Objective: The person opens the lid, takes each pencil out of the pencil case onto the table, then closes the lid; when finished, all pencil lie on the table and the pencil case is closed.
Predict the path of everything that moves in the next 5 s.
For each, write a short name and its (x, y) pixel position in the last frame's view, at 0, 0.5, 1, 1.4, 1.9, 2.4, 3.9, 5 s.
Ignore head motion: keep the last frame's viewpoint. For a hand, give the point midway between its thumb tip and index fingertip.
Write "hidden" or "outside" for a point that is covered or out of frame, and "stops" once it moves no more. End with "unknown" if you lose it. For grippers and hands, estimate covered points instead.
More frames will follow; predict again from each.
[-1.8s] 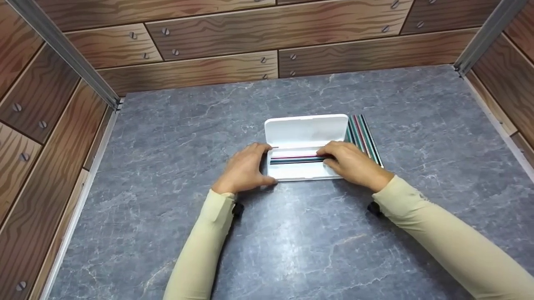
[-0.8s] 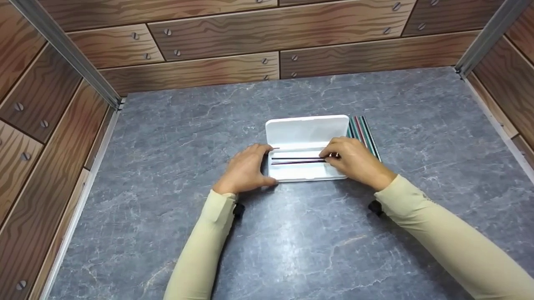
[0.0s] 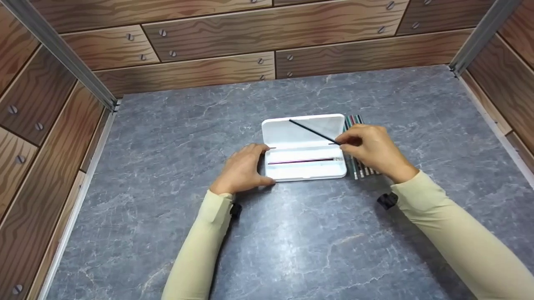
black pencil: (321, 135) (341, 126) (374, 129) (378, 141) (376, 141) (374, 141) (366, 128) (366, 128)
right hand: (345, 148) (359, 144) (382, 145) (384, 153) (382, 155) (383, 154) (326, 165) (328, 161)

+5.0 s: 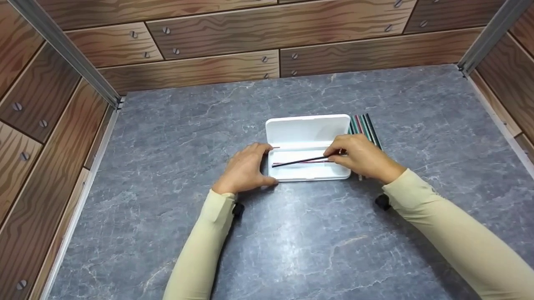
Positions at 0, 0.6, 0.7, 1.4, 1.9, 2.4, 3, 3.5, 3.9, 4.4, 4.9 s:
black pencil: (308, 159) (316, 141) (321, 136) (378, 128) (391, 139) (386, 141) (384, 142) stops
right hand: (331, 161) (342, 154) (348, 151) (390, 145) (399, 151) (394, 158) (392, 159) (374, 139) (338, 152) (332, 162) (330, 164)

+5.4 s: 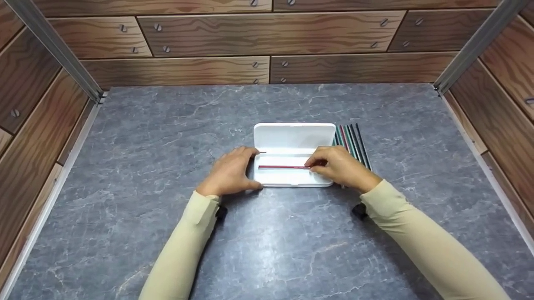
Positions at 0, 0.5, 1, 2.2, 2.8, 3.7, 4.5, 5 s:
red pencil: (292, 167) (293, 164) (296, 162) (348, 129) (371, 140) (372, 152) stops
right hand: (315, 172) (316, 171) (319, 168) (362, 144) (379, 153) (376, 164) (379, 160) (355, 148)

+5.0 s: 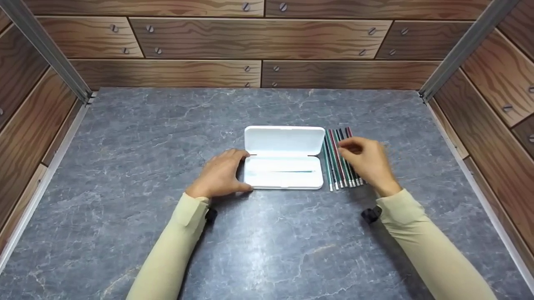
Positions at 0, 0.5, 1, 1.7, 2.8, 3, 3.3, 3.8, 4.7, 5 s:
teal pencil: (284, 172) (284, 172) (284, 172) (282, 171) (282, 171) (283, 171) (283, 171) (286, 160) (328, 137) (345, 135)
right hand: (344, 151) (312, 166) (305, 171) (303, 174) (304, 175) (303, 175) (303, 176) (305, 167) (342, 148) (358, 147)

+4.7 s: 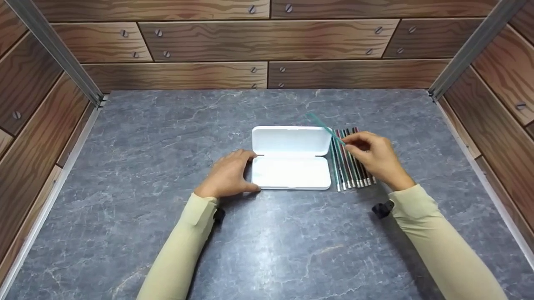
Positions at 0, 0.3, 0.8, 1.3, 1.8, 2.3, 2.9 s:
teal pencil: (335, 137) (353, 135) (370, 143) (370, 153) (370, 156) (370, 156) hidden
right hand: (349, 148) (365, 147) (381, 153) (380, 161) (376, 162) (373, 149) (337, 129)

